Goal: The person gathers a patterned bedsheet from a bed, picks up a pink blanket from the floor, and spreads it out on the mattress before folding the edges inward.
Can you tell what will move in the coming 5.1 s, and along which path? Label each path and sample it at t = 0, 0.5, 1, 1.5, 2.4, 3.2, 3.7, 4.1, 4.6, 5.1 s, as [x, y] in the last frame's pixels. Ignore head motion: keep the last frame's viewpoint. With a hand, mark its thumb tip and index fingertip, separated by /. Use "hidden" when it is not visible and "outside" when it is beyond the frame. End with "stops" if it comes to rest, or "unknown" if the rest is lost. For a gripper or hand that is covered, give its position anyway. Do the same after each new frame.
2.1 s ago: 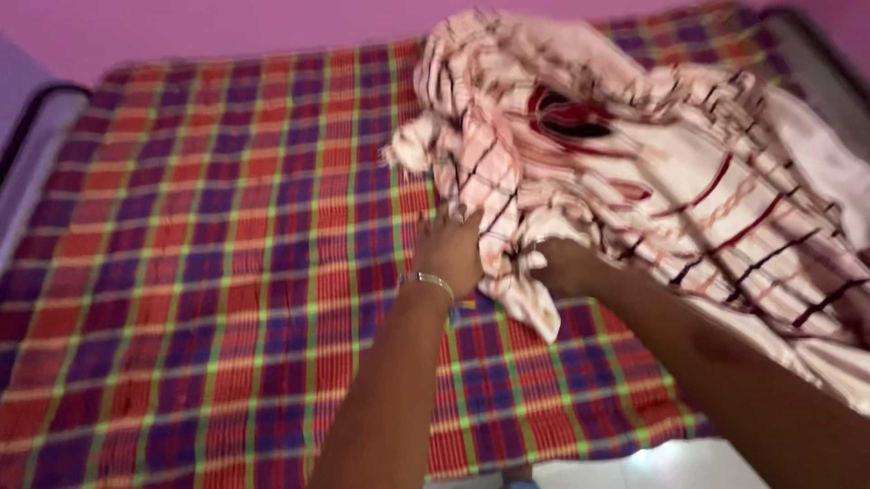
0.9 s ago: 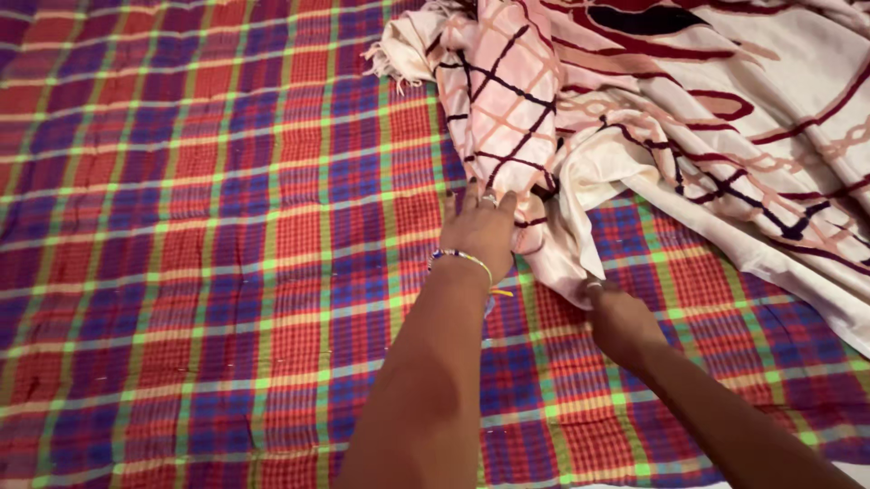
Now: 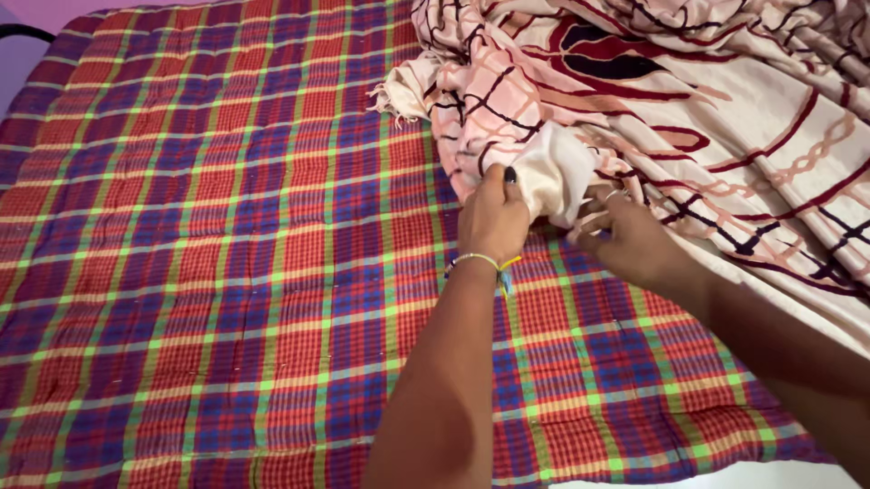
pink patterned bedsheet with fringe: [639, 129] [653, 132] [656, 112] [645, 120] [590, 112] [501, 124] [511, 147] [539, 140] [545, 115] [498, 98]
left hand: [512, 182]/[508, 175] [502, 220]/[509, 190] [516, 127]/[454, 175] [519, 23]/outside outside outside outside outside outside outside
right hand: [578, 232]/[583, 205] [603, 211]/[596, 225] [611, 123]/[599, 182] outside/[640, 42] outside outside outside outside outside outside

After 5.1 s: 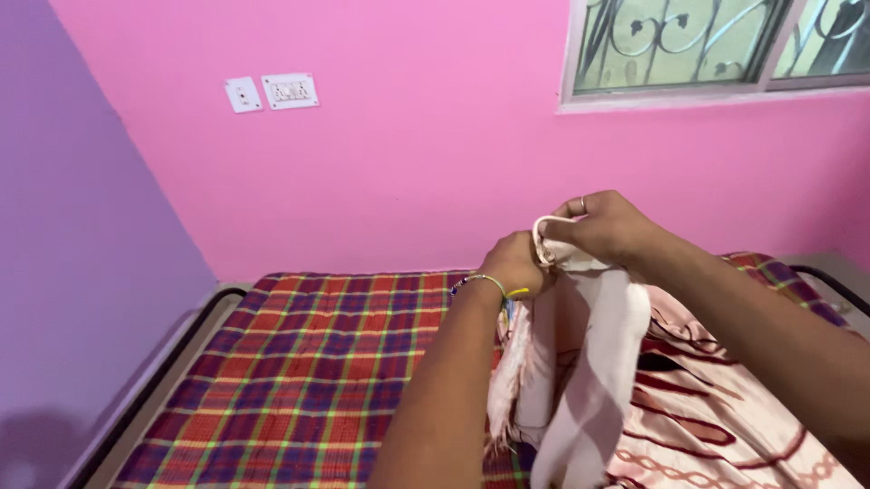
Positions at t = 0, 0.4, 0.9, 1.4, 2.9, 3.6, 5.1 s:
pink patterned bedsheet with fringe: [652, 387] [614, 390] [549, 398] [459, 394] [391, 383] [460, 349] [457, 322]
left hand: [552, 276]/[548, 254] [480, 255]/[499, 242] [467, 233]/[466, 255] [382, 265]/[395, 264] [370, 288]/[408, 288] [426, 376]/[448, 370] [424, 405]/[443, 414]
right hand: [545, 227]/[551, 238] [557, 218]/[563, 251] [480, 242]/[473, 257] [404, 215]/[432, 276] [367, 268]/[360, 299] [472, 475]/outside [370, 445]/[451, 419]

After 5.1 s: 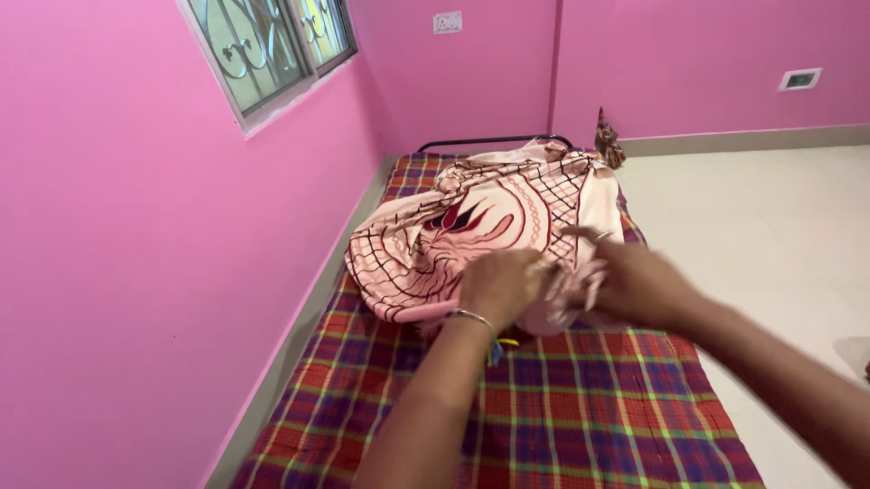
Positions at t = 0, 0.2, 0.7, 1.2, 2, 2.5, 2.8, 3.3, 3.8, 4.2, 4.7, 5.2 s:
pink patterned bedsheet with fringe: [489, 231] [485, 231] [474, 222] [519, 214] [478, 213] [484, 206] [487, 210] [485, 206] [479, 212] [486, 216] stops
left hand: [543, 271]/[542, 269] [549, 283]/[523, 268] [449, 284]/[447, 263] [533, 195]/[522, 194] [538, 210]/[522, 167] [485, 241]/[483, 225] [480, 234]/[482, 230] [537, 233]/[528, 237] [497, 282]/[494, 264] [445, 269]/[451, 257] [529, 247]/[542, 233] [493, 241]/[496, 245]
right hand: [574, 304]/[571, 237] [572, 284]/[556, 276] [568, 194]/[555, 209] [620, 170]/[606, 201] [554, 189]/[547, 194] [563, 184]/[553, 196] [589, 199]/[576, 214] [544, 230]/[541, 234] [537, 239]/[543, 252] [594, 217]/[586, 237] [550, 254]/[552, 249] [557, 244]/[551, 257]

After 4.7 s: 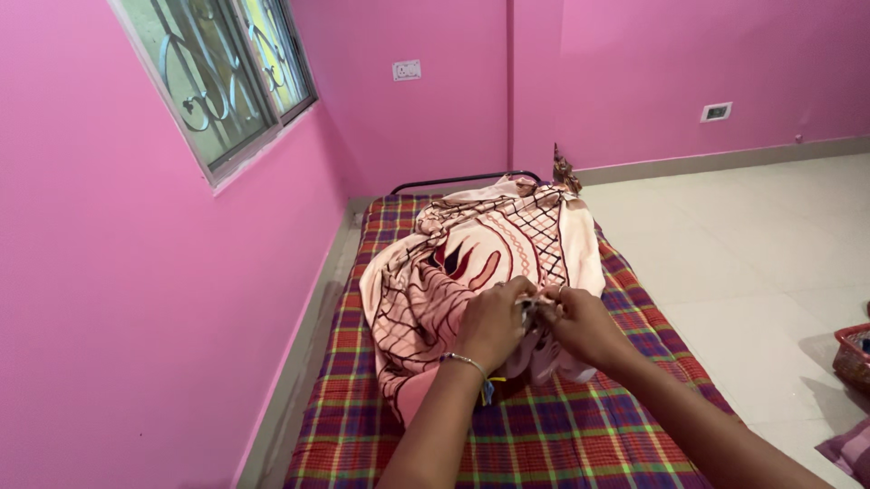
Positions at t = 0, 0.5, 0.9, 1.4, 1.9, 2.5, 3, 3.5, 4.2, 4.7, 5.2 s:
left hand: [520, 303]/[531, 287] [481, 298]/[485, 300] [549, 286]/[548, 287] [537, 318]/[513, 311] [482, 317]/[485, 309] [516, 311]/[503, 305] [480, 366]/[482, 354] [514, 310]/[517, 306] [506, 367]/[494, 335] [500, 326]/[503, 316] [505, 366]/[505, 332]
right hand: [539, 306]/[539, 299] [545, 295]/[540, 307] [538, 309]/[544, 307] [545, 315]/[544, 324] [550, 302]/[558, 317] [531, 321]/[530, 321] [551, 302]/[540, 314] [521, 323]/[514, 307] [540, 306]/[538, 321] [529, 329]/[534, 320] [538, 329]/[542, 338]

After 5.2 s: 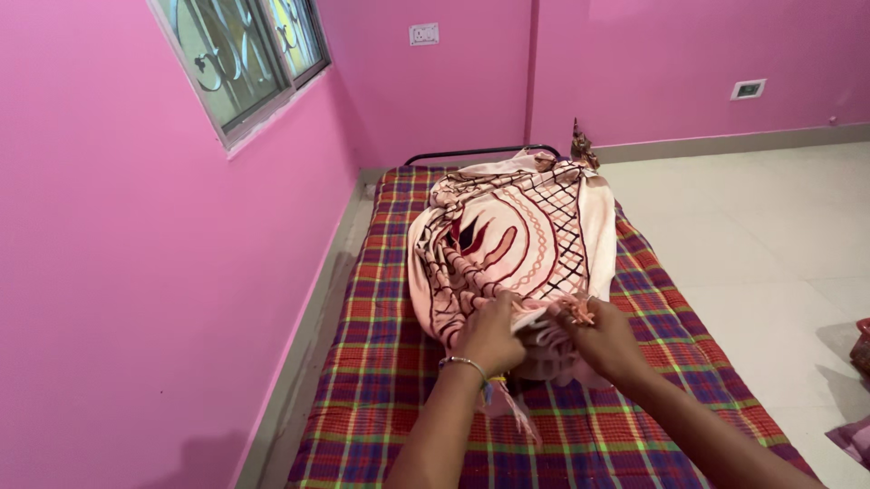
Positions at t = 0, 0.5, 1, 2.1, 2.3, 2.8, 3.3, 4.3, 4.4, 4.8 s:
pink patterned bedsheet with fringe: [503, 249] [504, 254] [506, 258] [512, 253] [501, 255] [505, 268] [506, 277] [543, 322] [544, 321] [556, 319]
left hand: [517, 345]/[518, 312] [482, 301]/[490, 288] [529, 318]/[537, 301] [542, 321]/[534, 290] [533, 332]/[531, 300] [497, 355]/[487, 332] [408, 436]/[407, 411] [437, 466]/[428, 463] [448, 463]/[437, 458] [573, 423]/[554, 417]
right hand: [553, 309]/[556, 319] [576, 281]/[575, 298] [565, 314]/[563, 315] [557, 278]/[567, 284] [553, 304]/[550, 294] [639, 380]/[644, 338] [768, 405]/[769, 381] [799, 474]/[759, 409] [796, 463]/[770, 411] [854, 475]/[804, 429]

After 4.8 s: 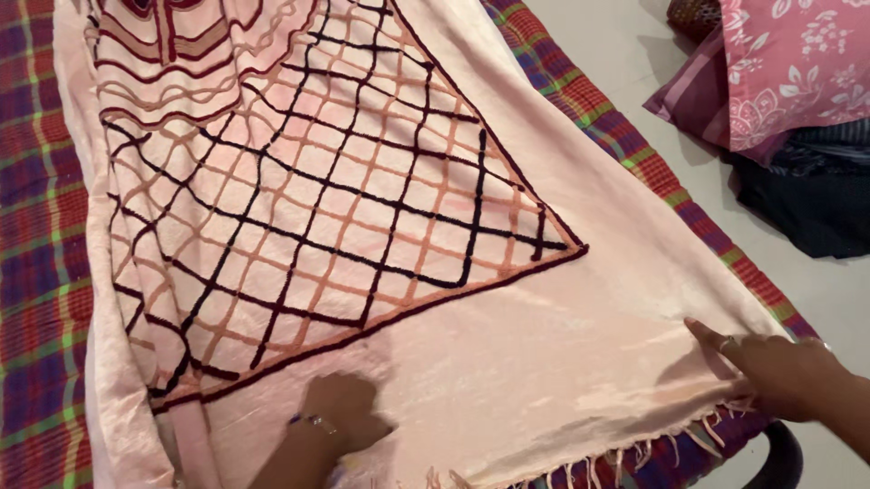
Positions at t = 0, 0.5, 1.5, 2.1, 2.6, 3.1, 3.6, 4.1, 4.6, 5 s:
pink patterned bedsheet with fringe: [353, 217] [370, 206] [389, 201] [374, 204] [365, 203] [365, 206] [342, 222] [310, 240] [322, 246] [300, 254]
left hand: [391, 430]/[365, 413] [523, 392]/[505, 365] [560, 337]/[562, 311] [608, 343]/[615, 310] [625, 323]/[622, 320] [635, 322]/[647, 312] [605, 323]/[613, 323] [381, 316]/[375, 286] [254, 393]/[196, 364] [204, 473]/[99, 480]
right hand: [754, 388]/[703, 320] [741, 305]/[748, 287] [730, 262]/[707, 229] [735, 265]/[722, 207] [677, 277]/[692, 267] [723, 282]/[703, 240] [669, 287]/[688, 248] [424, 317]/[412, 280] [353, 458]/[350, 421] [342, 463]/[344, 437]

